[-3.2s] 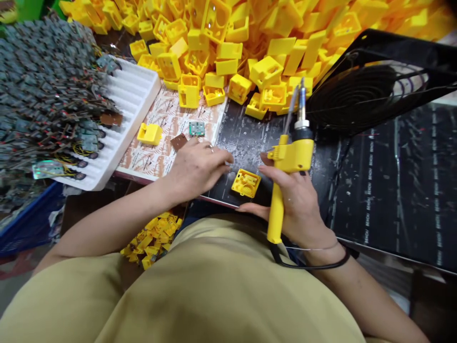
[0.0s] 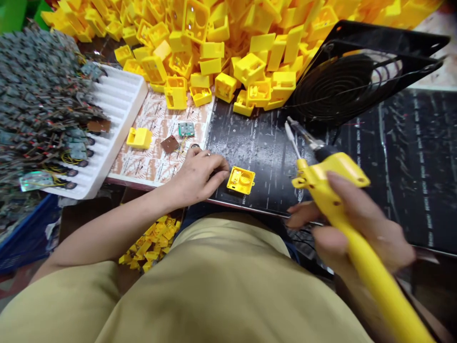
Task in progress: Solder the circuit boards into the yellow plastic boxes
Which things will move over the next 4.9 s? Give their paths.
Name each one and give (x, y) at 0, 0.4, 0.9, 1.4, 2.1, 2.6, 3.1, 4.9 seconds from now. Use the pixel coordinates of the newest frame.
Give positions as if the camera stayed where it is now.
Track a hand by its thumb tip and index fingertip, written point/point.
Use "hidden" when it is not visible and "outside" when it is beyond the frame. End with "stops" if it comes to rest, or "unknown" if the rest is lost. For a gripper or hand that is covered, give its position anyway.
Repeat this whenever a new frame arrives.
yellow soldering gun: (331, 181) (253, 139) (293, 149) (305, 176) (320, 210) (332, 197) (337, 181) (318, 203)
left hand: (225, 173)/(224, 177) (226, 172)/(228, 175) (227, 169)/(226, 175) (232, 171)/(229, 174) (233, 172)/(230, 174) (234, 174)/(229, 175) (225, 165)/(223, 163) (224, 173)/(221, 178)
right hand: (308, 221)/(324, 177) (233, 174)/(232, 160) (258, 187)/(259, 180) unknown

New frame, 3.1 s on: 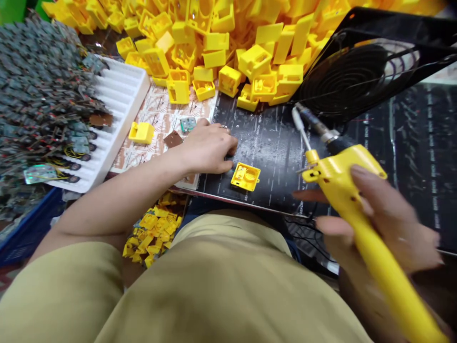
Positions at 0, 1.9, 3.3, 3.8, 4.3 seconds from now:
yellow soldering gun: (344, 177) (323, 200) hidden (374, 154) hidden
left hand: (228, 160)/(226, 158) (227, 168)/(223, 174) (229, 166)/(221, 171) (238, 180)/(255, 149) (243, 113)/(243, 94)
right hand: (304, 209)/(354, 173) (324, 224)/(351, 188) unknown

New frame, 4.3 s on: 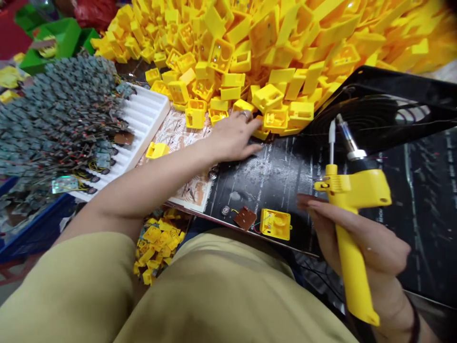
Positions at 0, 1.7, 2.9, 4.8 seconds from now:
yellow soldering gun: hidden (270, 152) (312, 227) (308, 232)
yellow plastic box: (261, 131) (247, 186) (250, 194) (251, 194)
left hand: (255, 141)/(256, 123) (197, 158)/(199, 157) (237, 182)/(237, 182) (233, 190)/(232, 193)

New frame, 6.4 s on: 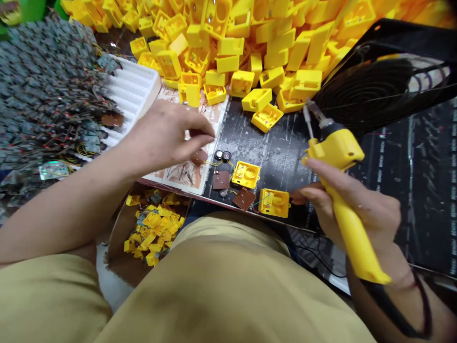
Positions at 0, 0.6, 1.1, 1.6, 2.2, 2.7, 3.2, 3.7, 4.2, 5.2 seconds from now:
yellow soldering gun: (336, 154) (298, 141) (311, 110) (235, 99) (286, 114) (301, 168) (272, 172) (287, 171) (269, 172) (268, 181)
yellow plastic box: (246, 174) (267, 177) (262, 182) stops
yellow plastic box: (215, 93) (209, 90) (248, 146) (227, 140) (230, 156) stops
left hand: (207, 141)/(210, 144) (218, 113)/(221, 116) (207, 135)/(217, 138) (203, 165)/(197, 163) (212, 161)/(218, 161) (220, 146)/(223, 147) (219, 145)/(221, 147) (219, 145)/(221, 148) (219, 146)/(221, 148) (217, 154)/(218, 156)
right hand: (298, 191)/(295, 173) (265, 188)/(268, 168) (272, 166)/(270, 146) (224, 145)/(233, 126) (252, 171)/(251, 155) (312, 193)/(337, 158) (273, 192)/(282, 189) (295, 191)/(303, 191) (271, 189)/(280, 187) (272, 203)/(284, 202)

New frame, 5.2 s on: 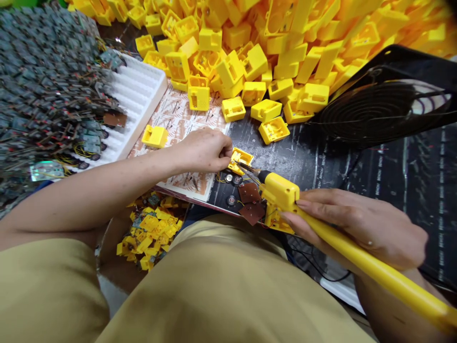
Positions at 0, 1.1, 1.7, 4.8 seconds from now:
yellow soldering gun: (281, 191) (309, 180) (290, 183) (302, 203)
left hand: (224, 159)/(224, 161) (229, 152)/(230, 152) (230, 152)/(229, 152) (226, 164)/(222, 171)
right hand: (283, 214)/(298, 215) (309, 200)/(316, 205) (291, 205)/(303, 205) (311, 226)/(313, 196)

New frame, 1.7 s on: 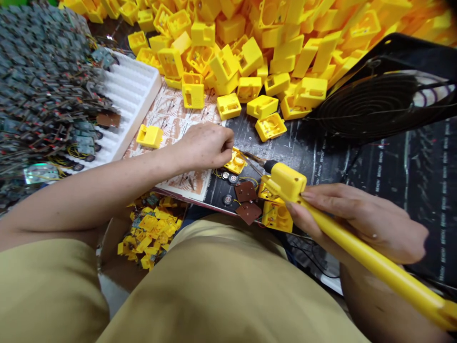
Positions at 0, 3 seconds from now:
yellow soldering gun: (286, 182) (297, 203)
left hand: (226, 151)/(226, 150) (223, 163)/(219, 170)
right hand: (288, 204)/(299, 204) (307, 226)/(307, 196)

